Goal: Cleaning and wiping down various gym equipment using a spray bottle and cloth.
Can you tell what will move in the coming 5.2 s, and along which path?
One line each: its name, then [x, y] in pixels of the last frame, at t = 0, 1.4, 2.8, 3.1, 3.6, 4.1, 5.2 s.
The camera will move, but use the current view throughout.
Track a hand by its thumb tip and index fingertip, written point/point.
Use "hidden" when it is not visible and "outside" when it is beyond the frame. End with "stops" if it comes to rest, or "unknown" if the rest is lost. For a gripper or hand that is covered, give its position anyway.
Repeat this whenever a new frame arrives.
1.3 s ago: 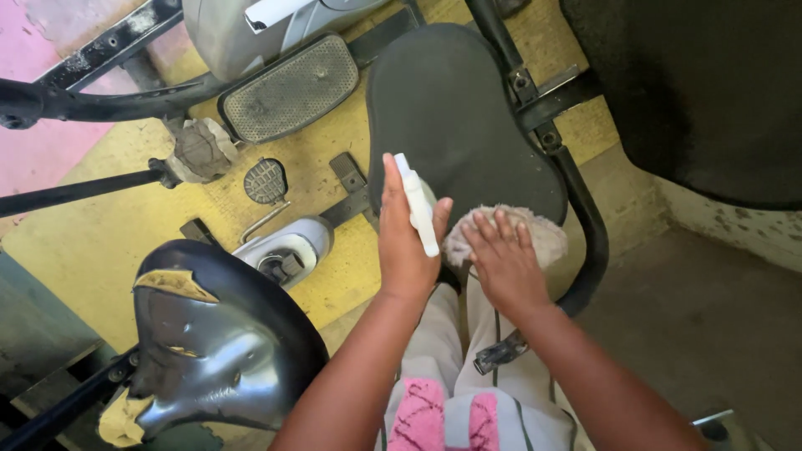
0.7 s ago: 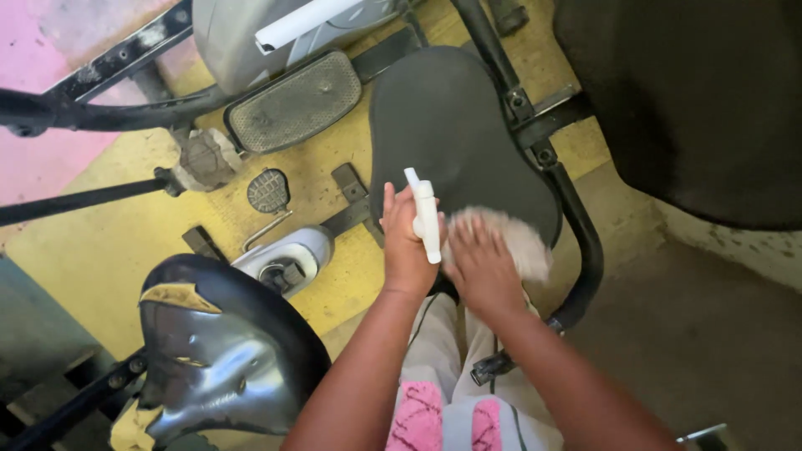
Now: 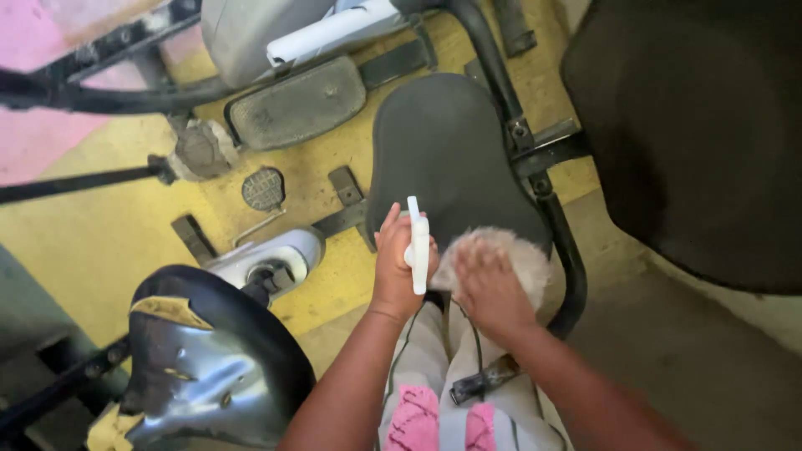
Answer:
white spray bottle: [417, 248] [398, 251] [331, 294] [394, 330] outside outside outside
frayed beige cloth: [497, 263] [433, 133] [414, 225] [508, 268] [556, 421] outside outside
left hand: [432, 247]/[425, 223] [409, 254]/[402, 241] [353, 282]/[338, 284] [425, 320]/[385, 291] outside outside outside
right hand: [463, 289]/[474, 244] [396, 153]/[396, 113] [392, 271]/[369, 247] [488, 293]/[458, 272] [573, 390]/[551, 359] outside outside

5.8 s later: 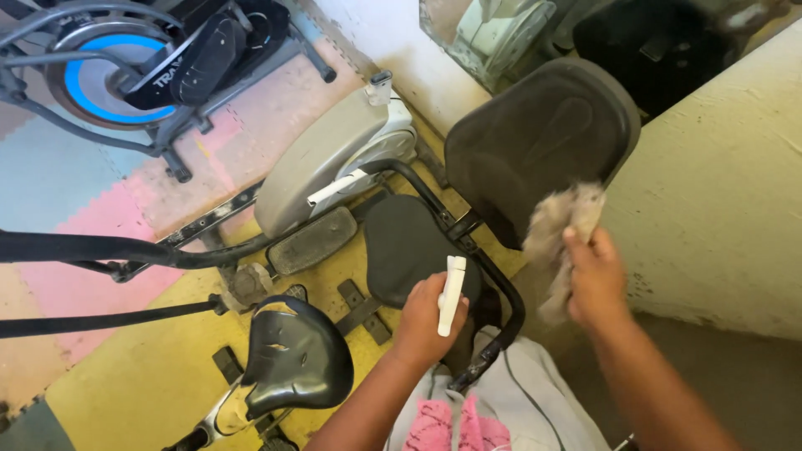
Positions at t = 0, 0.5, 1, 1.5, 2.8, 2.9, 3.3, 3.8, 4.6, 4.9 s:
white spray bottle: [450, 298] [464, 267] [459, 254] [463, 255] [497, 207] [502, 201] [533, 178] [527, 195] [496, 204] [493, 217]
frayed beige cloth: [561, 241] [589, 135] [522, 222] [474, 154] [552, 182] [559, 182] [648, 92] [597, 108] [540, 140] [544, 214]
left hand: [461, 300]/[451, 279] [477, 267]/[467, 254] [469, 254]/[457, 243] [470, 253]/[460, 246] [504, 216]/[490, 171] [508, 210]/[498, 168] [537, 191]/[530, 160] [531, 208]/[524, 175] [509, 209]/[493, 176] [496, 227]/[480, 192]
right hand: [568, 235]/[563, 221] [565, 163]/[549, 137] [504, 255]/[492, 236] [488, 181]/[454, 174] [529, 203]/[520, 199] [539, 209]/[522, 198] [674, 78]/[665, 73] [571, 134]/[558, 100] [518, 159]/[500, 154] [504, 184]/[494, 193]

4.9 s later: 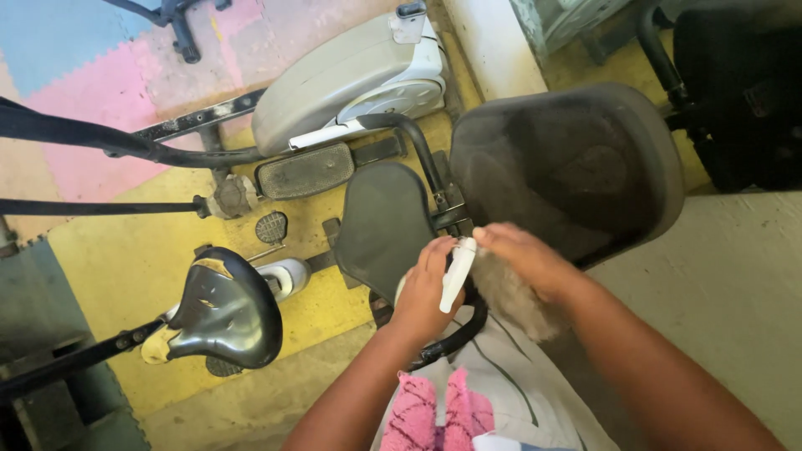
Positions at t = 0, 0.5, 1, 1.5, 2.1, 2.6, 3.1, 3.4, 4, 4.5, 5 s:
white spray bottle: [455, 277] [453, 300] [460, 293] [478, 284] [468, 300] [464, 309] [478, 287] [482, 289] [474, 294] [468, 281] [468, 283]
frayed beige cloth: [514, 293] [540, 283] [547, 306] [536, 330] [526, 321] [536, 334] [532, 337] [528, 339] [525, 313] [652, 182] [621, 193]
left hand: [456, 287]/[451, 243] [456, 300]/[468, 264] [472, 313]/[489, 268] [480, 303]/[498, 257] [469, 310]/[494, 269] [458, 325]/[483, 276] [479, 306]/[492, 274] [480, 304]/[499, 259] [474, 309]/[495, 273] [470, 298]/[479, 259] [470, 297]/[479, 260]
right hand: [482, 241]/[470, 243] [475, 266]/[484, 270] [516, 286]/[507, 260] [505, 320]/[496, 293] [499, 274]/[494, 276] [491, 280]/[497, 296] [509, 280]/[494, 291] [500, 285]/[486, 291] [504, 270]/[495, 270] [666, 168]/[707, 127] [578, 207]/[561, 166]

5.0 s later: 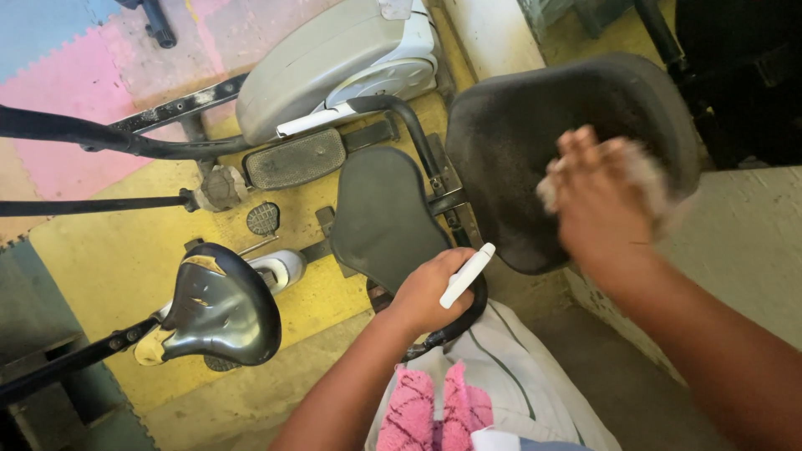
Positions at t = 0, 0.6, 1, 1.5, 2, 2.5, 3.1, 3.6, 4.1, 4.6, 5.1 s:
white spray bottle: [465, 278] [442, 285] [436, 281] [420, 285] [431, 279] [462, 302] [495, 320] [487, 320] [461, 319] [480, 308] [482, 292]
frayed beige cloth: [620, 185] [524, 222] [521, 231] [487, 119] [497, 194] [535, 229] [604, 240] [552, 269] [547, 252] [540, 247] [628, 175]
left hand: [467, 292]/[476, 254] [440, 299]/[452, 262] [440, 292]/[446, 257] [426, 298]/[427, 256] [434, 290]/[438, 251] [464, 316]/[472, 276] [486, 337]/[495, 309] [480, 335]/[489, 304] [461, 334]/[466, 300] [478, 321]/[486, 287] [482, 309]/[487, 267]
right hand: [577, 199]/[560, 157] [500, 252]/[485, 241] [504, 265]/[486, 241] [466, 134]/[453, 105] [488, 216]/[473, 197] [524, 247]/[514, 216] [605, 262]/[581, 238] [532, 287]/[521, 257] [537, 264]/[537, 253] [519, 264]/[513, 234] [595, 195]/[581, 150]

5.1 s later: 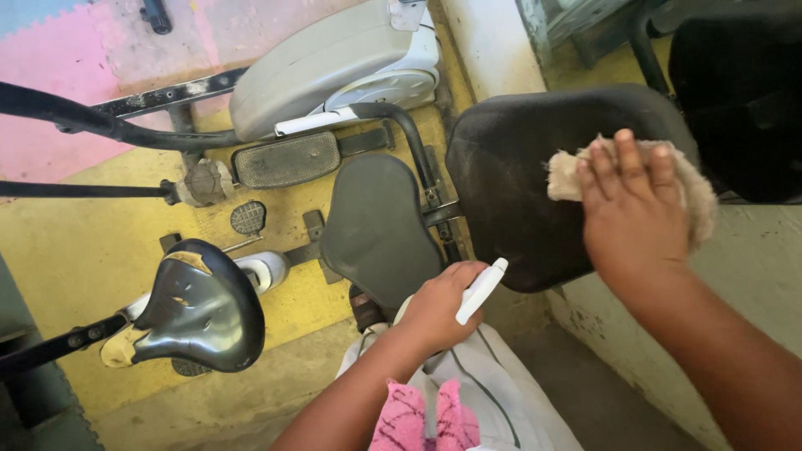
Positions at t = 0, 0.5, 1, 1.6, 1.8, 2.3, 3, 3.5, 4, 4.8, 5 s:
white spray bottle: [479, 293] [460, 290] [440, 279] [412, 274] [408, 271] [405, 262] [433, 227] [428, 235] [428, 251] [510, 318] [524, 334]
frayed beige cloth: [633, 184] [523, 214] [542, 149] [548, 154] [509, 159] [474, 187] [490, 209] [464, 156] [468, 137] [669, 215] [653, 262]
left hand: [478, 311]/[485, 268] [461, 305]/[467, 264] [441, 297]/[446, 252] [413, 289]/[415, 248] [410, 287]/[411, 246] [407, 272]/[407, 236] [436, 242]/[429, 212] [428, 248]/[425, 216] [428, 265]/[427, 230] [505, 339]/[520, 295] [523, 353]/[540, 307]
right hand: [598, 202]/[587, 156] [505, 222]/[496, 194] [522, 175]/[510, 125] [527, 174]/[511, 135] [490, 176]/[478, 137] [455, 202]/[450, 178] [467, 222]/[460, 196] [456, 174]/[443, 149] [464, 150]/[441, 123] [668, 238]/[718, 206] [651, 277]/[710, 254]

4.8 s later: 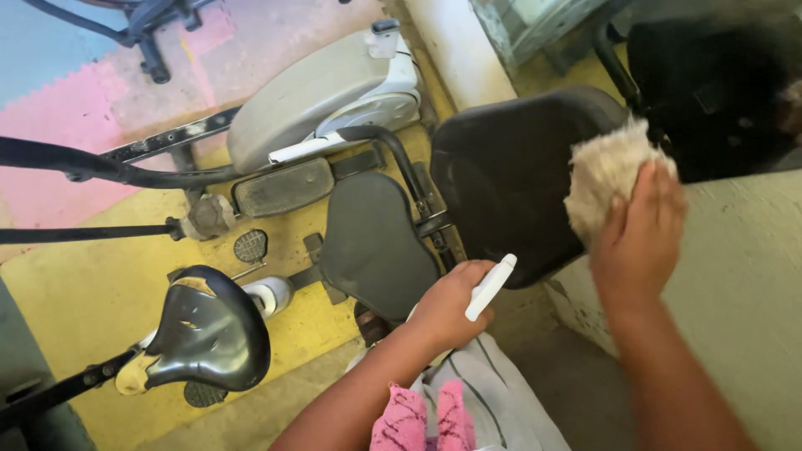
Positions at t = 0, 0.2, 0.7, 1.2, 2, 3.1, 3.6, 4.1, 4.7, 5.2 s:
white spray bottle: [489, 288] [502, 300] [505, 317] [506, 328] [526, 318] [434, 324] [310, 366] [211, 422] outside outside
frayed beige cloth: [612, 178] [609, 224] [613, 156] [544, 270] [578, 315] [500, 289] [351, 329] [249, 380] [199, 420] [147, 450]
left hand: [486, 307]/[496, 267] [503, 317]/[514, 275] [506, 332]/[519, 295] [504, 344]/[521, 310] [524, 330]/[528, 301] [438, 336]/[441, 305] [317, 385]/[311, 341] [217, 441]/[210, 394] outside/[149, 442] outside
right hand: [615, 198]/[649, 164] [609, 237]/[655, 208] [604, 164]/[647, 132] [533, 281]/[579, 276] [589, 323]/[579, 307] [503, 284]/[499, 277] [357, 329]/[344, 308] [251, 382]/[246, 362] [207, 422]/[200, 415] outside/[147, 446]

